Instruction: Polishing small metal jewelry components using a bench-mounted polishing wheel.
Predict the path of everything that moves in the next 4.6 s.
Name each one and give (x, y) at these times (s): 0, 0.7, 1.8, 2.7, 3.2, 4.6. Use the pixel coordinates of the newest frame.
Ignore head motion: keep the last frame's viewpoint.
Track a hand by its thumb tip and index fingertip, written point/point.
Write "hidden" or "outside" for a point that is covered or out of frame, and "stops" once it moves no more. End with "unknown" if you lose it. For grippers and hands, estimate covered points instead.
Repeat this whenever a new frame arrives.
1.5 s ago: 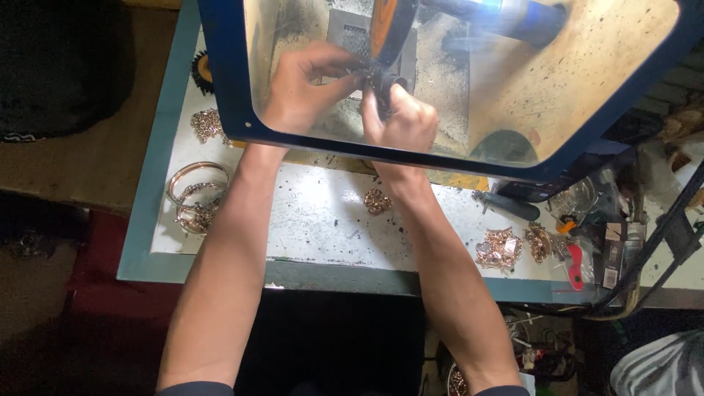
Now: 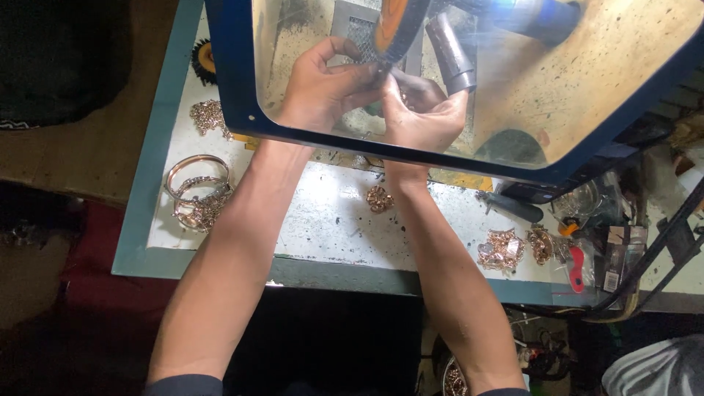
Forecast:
gold chain-link bracelet: (391, 79) (388, 99) (389, 81) (392, 84) (376, 73) (373, 64)
left hand: (378, 71)/(362, 55) (374, 79)/(371, 60) (377, 66)/(374, 56) (369, 67)/(376, 65) (364, 70)/(363, 55) (367, 64)/(364, 37)
right hand: (383, 71)/(437, 60) (368, 88)/(402, 77) (383, 76)/(422, 78) (389, 82)/(408, 74) (379, 80)/(427, 48) (377, 81)/(409, 72)

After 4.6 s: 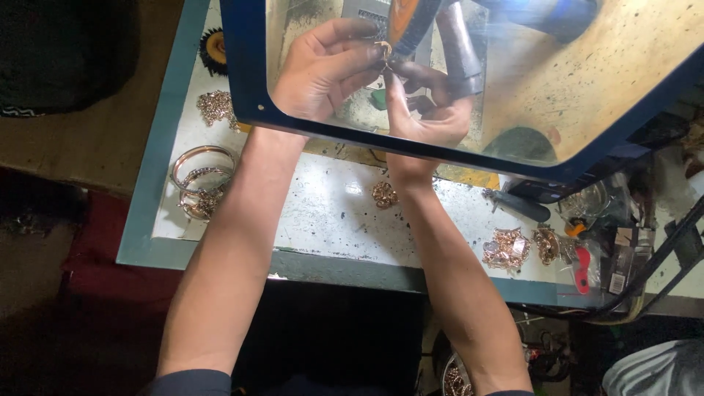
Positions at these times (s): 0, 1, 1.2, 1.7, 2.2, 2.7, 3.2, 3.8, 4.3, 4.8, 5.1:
gold chain-link bracelet: (384, 55) (389, 63) (391, 61) (391, 61) (391, 64) (387, 69) (376, 77) (384, 81) (381, 76) (389, 81) (385, 81)
left hand: (377, 55)/(375, 28) (387, 64)/(380, 54) (388, 56)/(382, 49) (386, 57)/(385, 45) (388, 59)/(385, 47) (381, 65)/(380, 49) (373, 60)/(379, 47) (386, 58)/(387, 45) (377, 61)/(373, 52) (394, 54)/(385, 46) (389, 52)/(381, 44)
right hand: (388, 72)/(420, 63) (390, 69)/(442, 48) (391, 71)/(441, 48) (392, 68)/(435, 48) (395, 68)/(437, 48) (397, 75)/(424, 59) (385, 76)/(426, 45) (388, 75)/(418, 51) (387, 69)/(426, 44) (397, 67)/(400, 51) (390, 69)/(403, 42)

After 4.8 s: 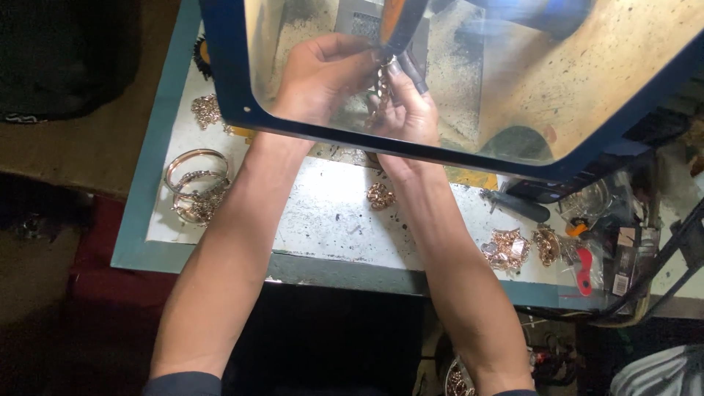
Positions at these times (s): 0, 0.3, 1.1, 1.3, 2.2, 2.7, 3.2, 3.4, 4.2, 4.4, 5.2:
gold chain-link bracelet: (382, 82) (377, 82) (373, 72) (375, 71) (372, 67) (369, 73) (377, 77) (384, 71) (381, 70) (381, 76) (381, 68)
left hand: (383, 55)/(376, 48) (379, 53)/(372, 45) (370, 72)/(372, 56) (371, 72)/(374, 56) (363, 51)/(365, 33) (368, 46)/(373, 34) (375, 53)/(379, 40) (377, 50)/(382, 41) (366, 48)/(376, 41) (366, 49)/(375, 43) (361, 45)/(369, 38)
right hand: (389, 68)/(393, 53) (382, 70)/(396, 43) (379, 69)/(422, 33) (382, 69)/(420, 35) (381, 71)/(406, 33) (365, 84)/(363, 80) (379, 66)/(376, 62) (377, 73)/(374, 62) (373, 78)/(364, 62) (377, 66)/(362, 63) (375, 68)/(358, 61)

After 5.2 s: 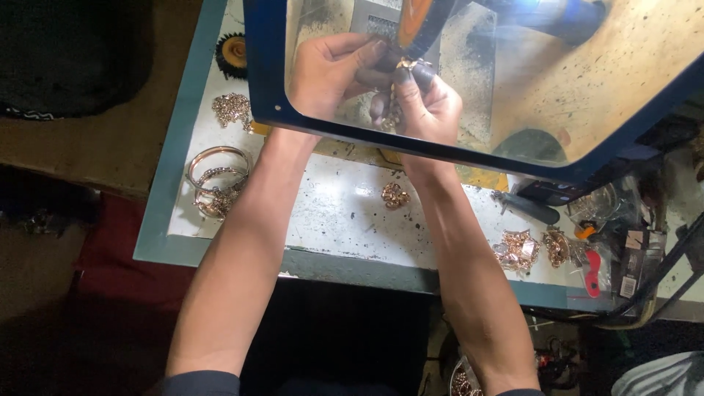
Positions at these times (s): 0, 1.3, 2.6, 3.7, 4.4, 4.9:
left hand: (385, 48)/(391, 41) (381, 52)/(392, 48) (380, 53)/(391, 46) (377, 51)/(389, 45) (380, 52)/(389, 36) (380, 48)/(376, 39)
right hand: (399, 70)/(381, 63) (401, 71)/(378, 59) (392, 74)/(377, 68) (387, 79)/(376, 59) (388, 70)/(379, 66) (393, 64)/(380, 63)

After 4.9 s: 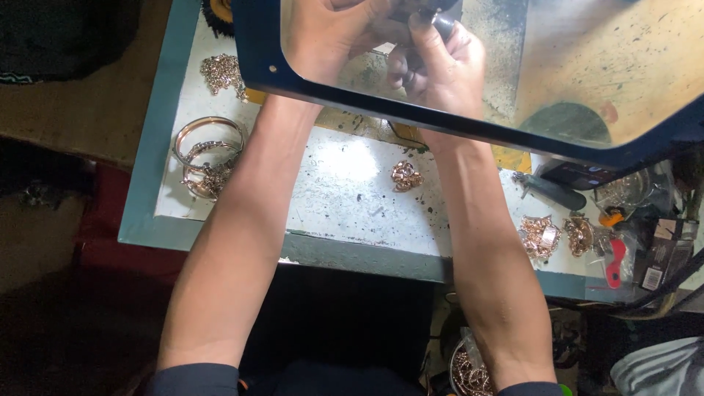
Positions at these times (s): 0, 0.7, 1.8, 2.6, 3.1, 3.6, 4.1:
gold chain-link bracelet: (422, 18) (419, 12) (400, 28) (408, 32) (432, 27) (432, 23) (436, 22)
left hand: outside outside (403, 16)/(402, 7) (417, 10)/outside (419, 7)/outside outside outside
right hand: (414, 17)/(397, 17) (403, 26)/(386, 15) (457, 41)/(457, 19) (410, 40)/(412, 42) (434, 27)/(427, 19) (438, 21)/(446, 27) (442, 21)/(445, 25)

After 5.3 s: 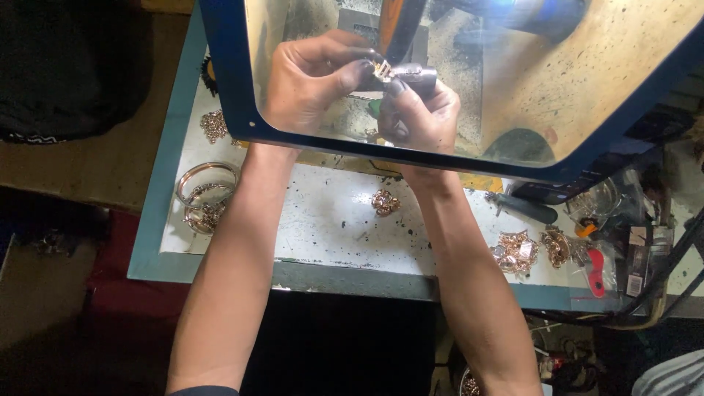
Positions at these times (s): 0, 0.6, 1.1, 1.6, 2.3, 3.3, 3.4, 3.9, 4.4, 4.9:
gold chain-link bracelet: (383, 72) (379, 72) (393, 84) (377, 77) (373, 85) (384, 92) (383, 93) (374, 90) (383, 85) (384, 85)
left hand: (366, 70)/(371, 59) (361, 46)/(368, 56) (374, 59)/(375, 54) (368, 80)/(365, 62) (365, 82)/(370, 56) (369, 77)/(371, 61) (369, 80)/(369, 61) (369, 85)/(363, 56) (378, 67)/(344, 69) (377, 70)/(350, 74)
right hand: (390, 84)/(387, 80) (381, 81)/(381, 85) (394, 73)/(398, 79) (383, 83)/(385, 96) (380, 82)/(384, 92) (366, 82)/(374, 91) (365, 84)/(375, 89) (377, 82)/(378, 93) (381, 79)/(388, 91) (385, 76)/(387, 91)

